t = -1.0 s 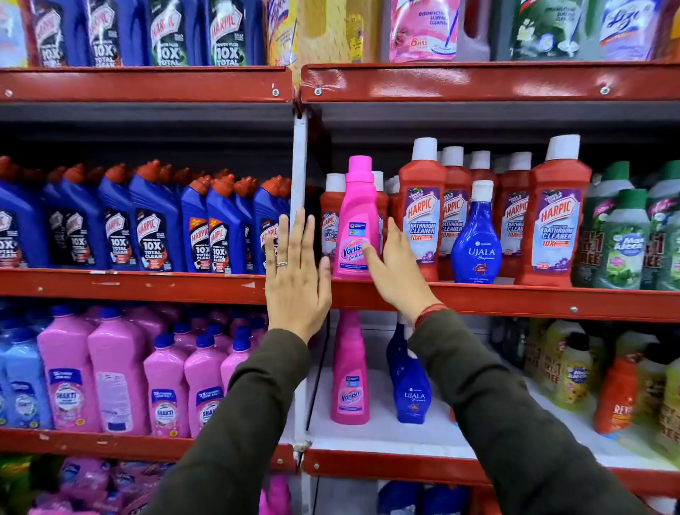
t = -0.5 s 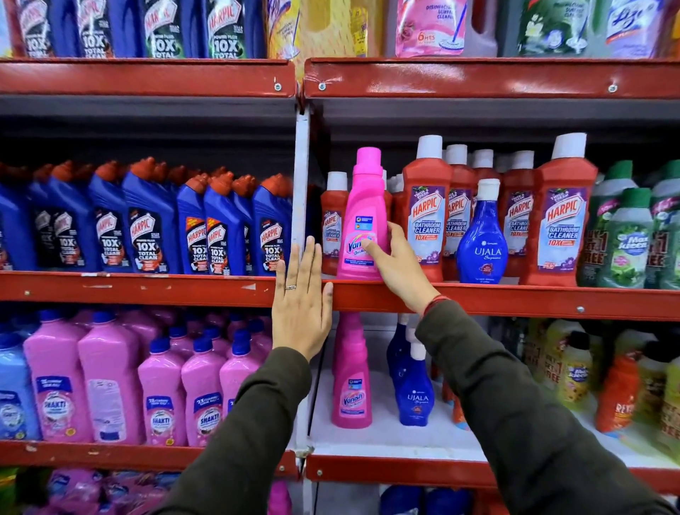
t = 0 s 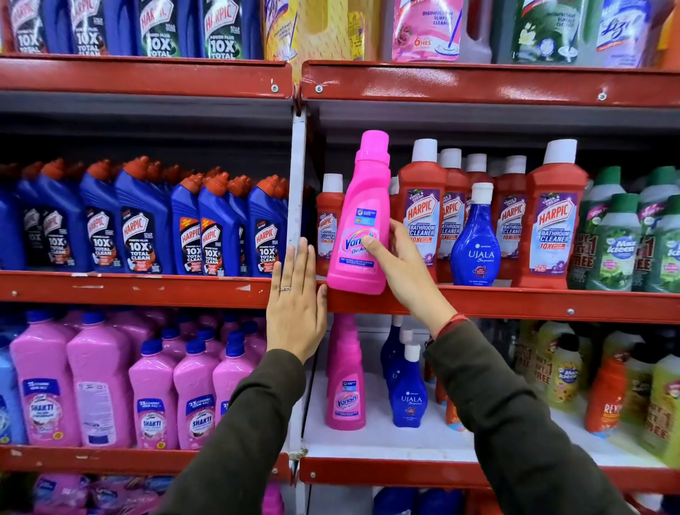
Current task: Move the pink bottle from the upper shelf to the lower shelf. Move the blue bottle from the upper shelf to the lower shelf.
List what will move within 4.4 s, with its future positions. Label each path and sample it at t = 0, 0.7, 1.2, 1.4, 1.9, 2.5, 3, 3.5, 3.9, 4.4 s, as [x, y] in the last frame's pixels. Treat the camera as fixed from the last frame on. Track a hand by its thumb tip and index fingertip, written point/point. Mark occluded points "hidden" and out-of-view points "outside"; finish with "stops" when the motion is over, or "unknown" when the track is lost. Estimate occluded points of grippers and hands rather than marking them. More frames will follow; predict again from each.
pink Vanish bottle: [362, 216] [350, 376] [351, 397] [348, 398] [347, 398] [351, 391] stops
blue Ujala bottle: [476, 241] [476, 241] [476, 241] [476, 241] [476, 241] [476, 241] [476, 241] [482, 235] [484, 230] [454, 351]
left hand: [318, 284]/[305, 248] [306, 385]/[290, 346] [319, 433]/[299, 393] [318, 432]/[300, 394] [317, 432]/[300, 394] [372, 376]/[355, 337] [409, 284]/[392, 247] [409, 285]/[390, 249] [408, 286]/[392, 251] [384, 364]/[374, 324]
right hand: [365, 238]/[373, 222] [354, 405]/[362, 371] [352, 424]/[361, 396] [351, 423]/[359, 396] [349, 423]/[359, 395] [414, 385]/[422, 349] [484, 268]/[501, 238] [491, 247]/[495, 229] [499, 242]/[500, 221] [469, 366]/[467, 338]

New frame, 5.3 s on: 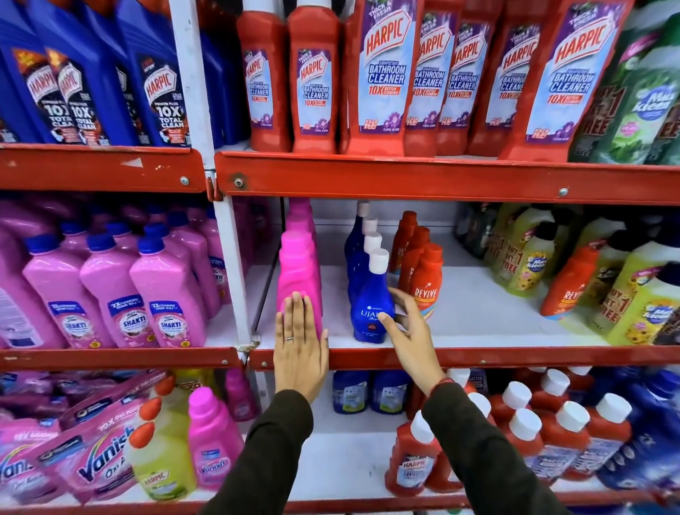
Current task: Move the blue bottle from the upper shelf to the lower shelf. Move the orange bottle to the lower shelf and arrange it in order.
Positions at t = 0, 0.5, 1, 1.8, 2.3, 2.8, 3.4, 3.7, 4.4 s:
orange Revive bottle: [568, 282] [568, 282] [568, 282] [572, 283] [516, 282] [441, 302] stops
left hand: [319, 327]/[296, 295] [320, 329]/[296, 295] [392, 327]/[373, 289] [392, 325]/[378, 289] [391, 323]/[375, 288] [393, 324]/[376, 289] [407, 334]/[391, 293] [452, 315]/[422, 286] [425, 301]/[424, 303]
right hand: [381, 314]/[387, 290] [377, 315]/[388, 288] [451, 313]/[458, 285] [565, 273]/[582, 270] [512, 270]/[531, 265] [431, 290]/[454, 281] [431, 293]/[457, 278] [482, 300]/[459, 290] [467, 303]/[440, 296]

